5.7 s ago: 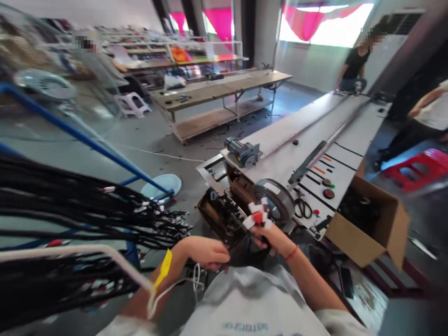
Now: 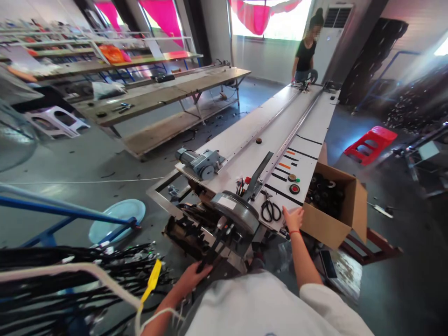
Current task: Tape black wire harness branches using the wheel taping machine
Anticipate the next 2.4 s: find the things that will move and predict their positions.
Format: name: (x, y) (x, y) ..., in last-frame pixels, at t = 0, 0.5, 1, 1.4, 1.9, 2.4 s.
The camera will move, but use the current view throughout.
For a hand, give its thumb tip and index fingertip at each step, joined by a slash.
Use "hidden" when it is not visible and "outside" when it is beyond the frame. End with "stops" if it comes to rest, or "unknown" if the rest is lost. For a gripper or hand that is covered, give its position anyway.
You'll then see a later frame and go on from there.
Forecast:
black wire harness with coloured connectors: (214, 247) (223, 234) (223, 232) (218, 238) (218, 238) (211, 247)
left hand: (213, 262)/(209, 270) (221, 234)/(219, 248) (219, 238)/(219, 249) (214, 247)/(214, 256) (215, 242)/(217, 250) (217, 258)/(212, 268)

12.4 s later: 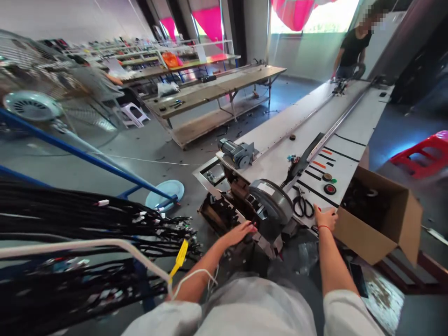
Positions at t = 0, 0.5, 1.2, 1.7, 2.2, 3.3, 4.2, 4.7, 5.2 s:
black wire harness with coloured connectors: (257, 222) (257, 214) (258, 218) (254, 216) (244, 230) (246, 227) (257, 206) (263, 206) (276, 176)
black scissors: (302, 203) (302, 203) (302, 203) (302, 203) (302, 203) (302, 203) (302, 203) (302, 203) (301, 217)
left hand: (253, 223)/(253, 224) (252, 223)/(252, 231) (252, 219)/(252, 231) (252, 217)/(251, 231) (237, 239)/(238, 246) (239, 244)/(237, 250) (253, 207)/(256, 215) (265, 206)/(261, 215) (254, 197)/(248, 195)
right hand: (318, 202)/(336, 207) (317, 204)/(334, 211) (319, 204)/(333, 211) (317, 204)/(333, 211) (318, 204)/(333, 211) (319, 206)/(336, 211) (273, 172)/(273, 173) (284, 188)/(280, 191) (293, 221)/(292, 224)

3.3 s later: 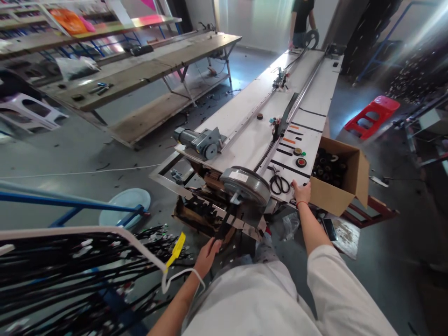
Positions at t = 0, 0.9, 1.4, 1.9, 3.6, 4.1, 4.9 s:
black wire harness with coloured connectors: (225, 220) (234, 197) (239, 195) (247, 162) (256, 162) (259, 170) (265, 165)
black scissors: (279, 182) (279, 182) (279, 182) (278, 197) (277, 181) stops
left hand: (221, 239)/(222, 245) (230, 198)/(235, 205) (242, 194)/(240, 204) (228, 188)/(222, 188) (235, 209)/(234, 214) (236, 211)/(237, 219) (225, 223)/(226, 231)
right hand: (293, 181)/(308, 182) (244, 157)/(244, 159) (258, 172)/(255, 176) (272, 202)/(271, 205) (291, 156)/(290, 151) (295, 158)/(301, 154) (295, 159)/(301, 155)

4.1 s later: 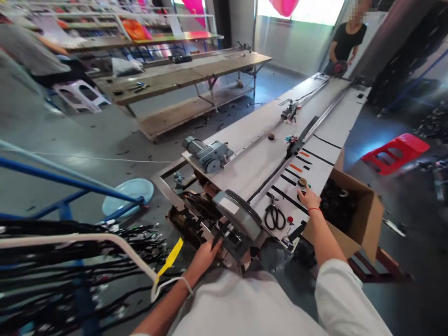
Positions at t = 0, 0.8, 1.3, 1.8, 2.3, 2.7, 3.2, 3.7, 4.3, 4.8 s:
black wire harness with coloured connectors: (255, 198) (261, 196) (256, 194) (218, 226) (218, 225) (212, 236) (218, 239) (218, 238) (222, 229) (219, 234)
left hand: (221, 239)/(221, 248) (202, 257)/(204, 263) (216, 234)/(216, 243) (211, 229)/(212, 239) (219, 235)/(218, 242) (217, 244)/(219, 242) (204, 266)/(202, 274) (207, 256)/(205, 262) (222, 238)/(219, 242) (207, 258)/(204, 261)
right hand: (298, 190)/(306, 186) (298, 191)/(306, 187) (293, 192)/(296, 187) (224, 228)/(224, 228) (218, 227)/(216, 217) (209, 242)/(208, 239) (289, 214)/(305, 218) stops

